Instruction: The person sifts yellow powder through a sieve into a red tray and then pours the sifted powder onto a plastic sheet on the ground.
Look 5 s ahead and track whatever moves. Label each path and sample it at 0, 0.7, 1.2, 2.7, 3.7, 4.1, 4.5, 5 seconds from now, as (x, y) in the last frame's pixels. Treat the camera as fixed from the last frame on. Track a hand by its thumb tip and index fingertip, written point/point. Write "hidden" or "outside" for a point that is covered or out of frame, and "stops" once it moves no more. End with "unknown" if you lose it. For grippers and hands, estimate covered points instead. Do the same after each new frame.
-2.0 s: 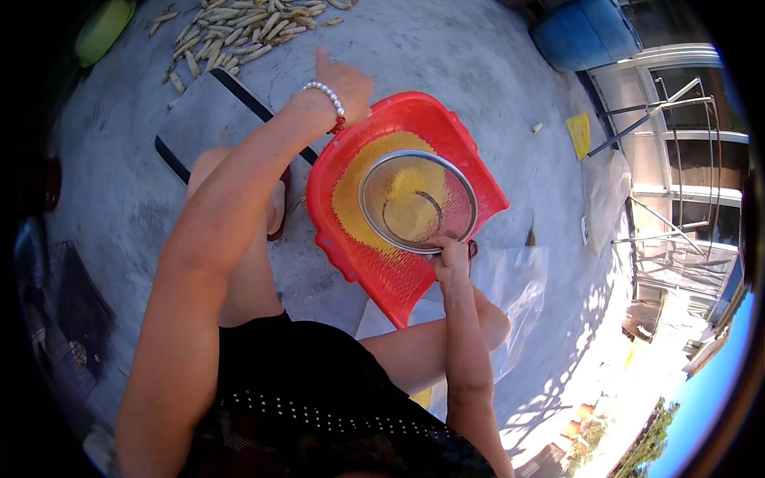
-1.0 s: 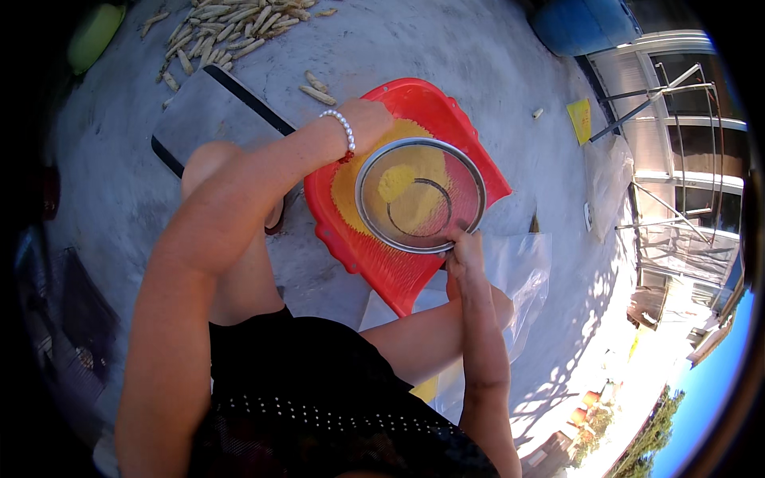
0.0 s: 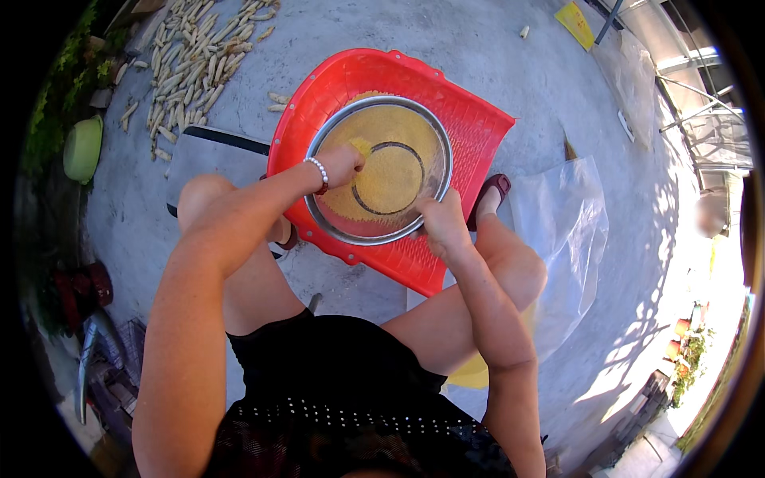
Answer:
left hand: (351, 175)/(352, 171) (288, 122)/(287, 123) (219, 178)/(218, 176) (350, 158)/(355, 153) (239, 151)/(236, 142) (347, 160)/(348, 154) (352, 156)/(351, 153) (307, 154)/(303, 147)
right hand: (417, 199)/(411, 194) (424, 193)/(417, 190) (420, 190)/(417, 189) (417, 193)/(409, 187) (411, 190)/(402, 187) (410, 190)/(401, 187) (418, 194)/(414, 179) (433, 182)/(428, 177)

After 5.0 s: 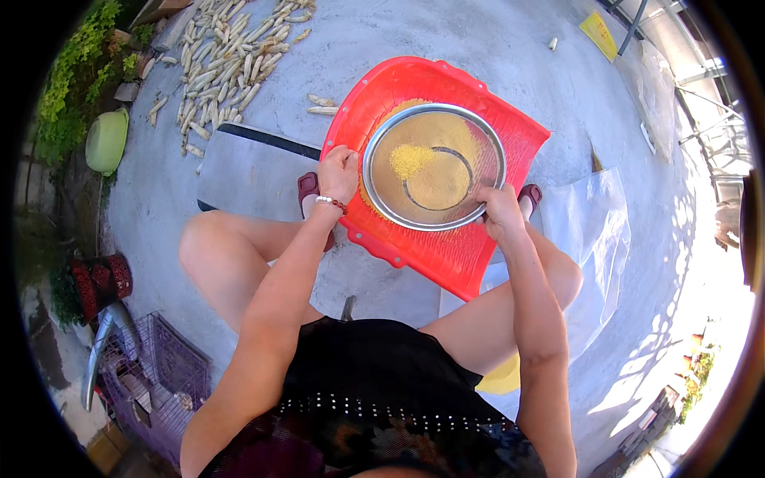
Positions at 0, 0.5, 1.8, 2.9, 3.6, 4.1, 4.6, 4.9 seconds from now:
round metal mesh sieve: (434, 166) (477, 144) (439, 159) (427, 163) (431, 169) (431, 172) (496, 156) (638, 277)
left hand: (355, 158)/(351, 151) (418, 202)/(425, 207) (390, 199)/(383, 178) (400, 136)/(402, 127) (404, 161)/(408, 160) (414, 170)/(418, 176) (347, 89)/(358, 87) (304, 71)/(308, 74)
right hand: (481, 192)/(475, 187) (514, 179)/(509, 175) (477, 203)/(478, 184) (461, 235)/(461, 198) (463, 240)/(461, 207) (460, 239)/(459, 208) (499, 216)/(502, 194) (610, 322)/(617, 306)

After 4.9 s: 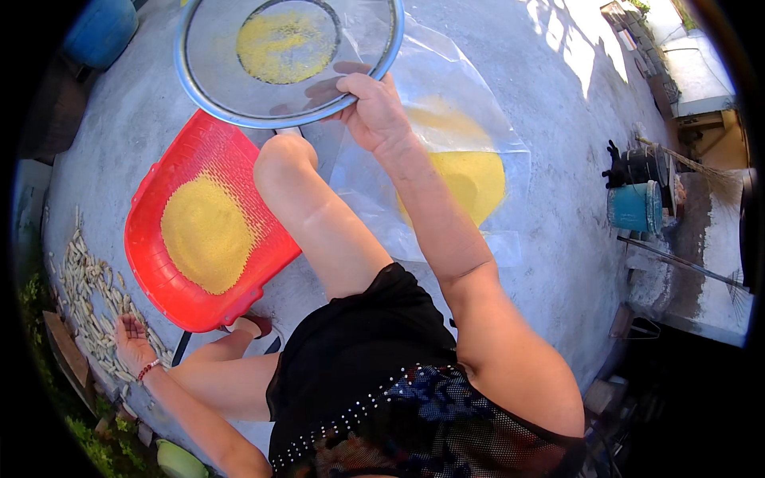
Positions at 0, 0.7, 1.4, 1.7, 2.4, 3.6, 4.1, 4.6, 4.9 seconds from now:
round metal mesh sieve: (288, 45) (515, 230) (484, 196) (484, 206) (478, 200) (198, 254) (193, 253) (188, 245) (192, 230)
left hand: (118, 319)/(121, 316) (134, 293)/(137, 293) (143, 293)/(147, 295) (145, 289)/(148, 291) (151, 290)/(154, 290) (186, 289)/(190, 278) (198, 293)/(182, 282) (175, 300)/(186, 275) (177, 305)/(192, 280)
right hand: (345, 86)/(336, 70) (515, 244)/(515, 240) (481, 214)/(482, 211) (483, 230)/(481, 227) (470, 232)/(470, 224) (227, 240)/(221, 238) (226, 238)/(218, 230) (221, 230)/(213, 219) (224, 227)/(217, 216)

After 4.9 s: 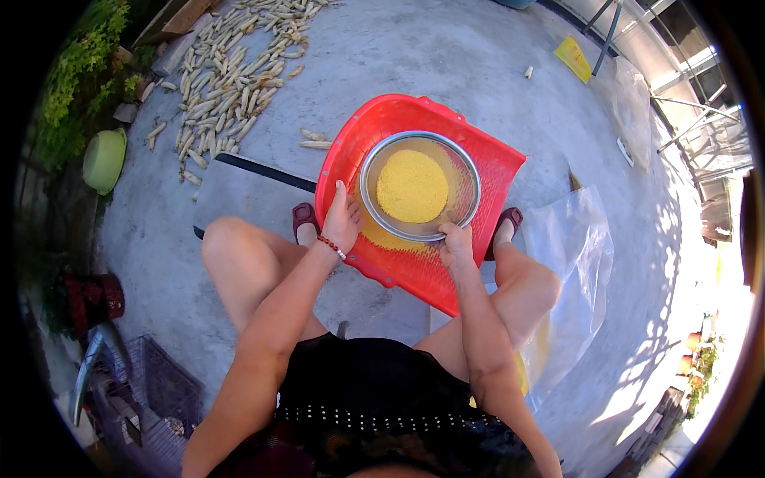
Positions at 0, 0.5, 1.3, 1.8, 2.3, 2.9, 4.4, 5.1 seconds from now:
round metal mesh sieve: (420, 186) (416, 184) (405, 192) (404, 191) (415, 174) (415, 178) (404, 185) (414, 177)
left hand: (334, 184)/(360, 191) (337, 183)/(361, 185) (345, 181)/(370, 181) (344, 180)/(368, 174) (335, 174)/(357, 183) (333, 170)/(355, 178) (369, 200)/(373, 187) (349, 183)/(362, 184)
right hand: (439, 228)/(439, 210) (437, 228)/(439, 209) (439, 224)/(442, 207) (441, 221)/(442, 209) (446, 210)/(444, 201) (445, 212)/(445, 204) (438, 214)/(436, 211) (436, 215)/(436, 199)

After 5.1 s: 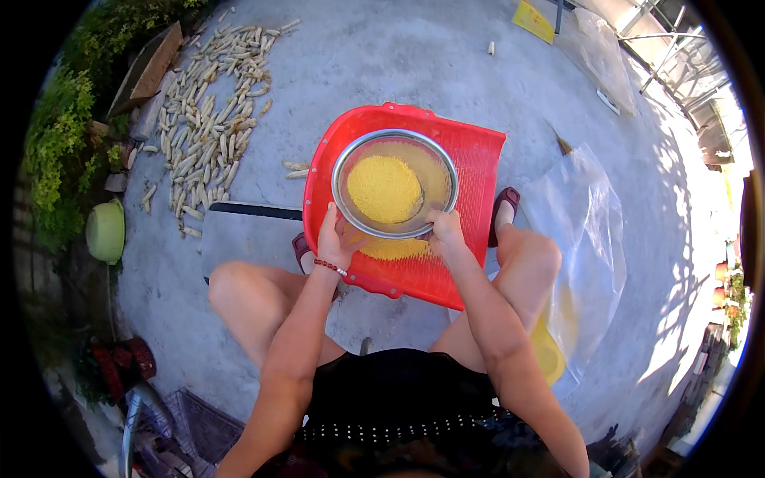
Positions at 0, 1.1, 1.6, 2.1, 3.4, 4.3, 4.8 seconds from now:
round metal mesh sieve: (394, 184) (393, 194) (392, 196) (395, 196) (390, 199) (406, 180) (409, 176)
left hand: (332, 206)/(347, 204) (324, 204)/(338, 207) (325, 204)/(342, 203) (326, 204)/(344, 206) (327, 204)/(348, 203) (322, 198)/(333, 205) (312, 191)/(331, 200)
right hand: (425, 216)/(422, 200) (423, 221)/(419, 208) (422, 221)/(420, 209) (428, 220)/(424, 209) (429, 218)/(424, 211) (435, 209)/(432, 204) (443, 199)/(439, 195)

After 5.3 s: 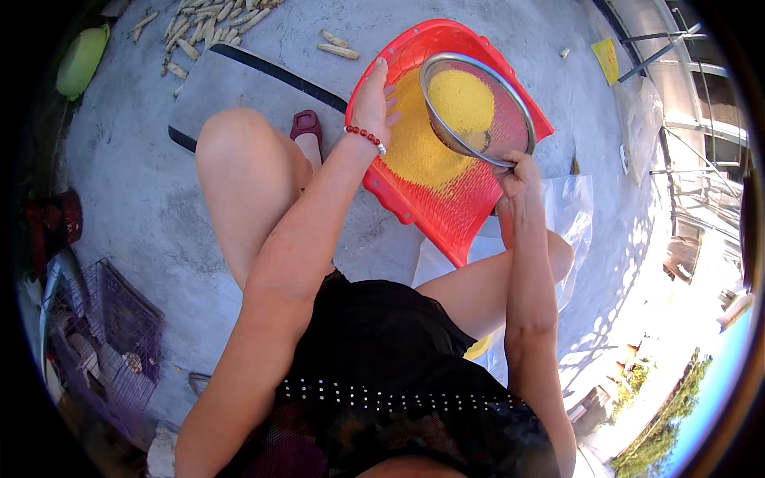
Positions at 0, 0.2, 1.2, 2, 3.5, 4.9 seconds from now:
round metal mesh sieve: (476, 110) (472, 110) (479, 109) (475, 110) (474, 110) (454, 121)
left hand: (381, 59)/(384, 78) (381, 60)/(384, 79) outside outside outside outside
right hand: (504, 154)/(501, 144) (494, 159)/(493, 147) (495, 160)/(491, 156) (485, 162)/(485, 151) (483, 161)/(484, 155) (470, 170)/(469, 162)

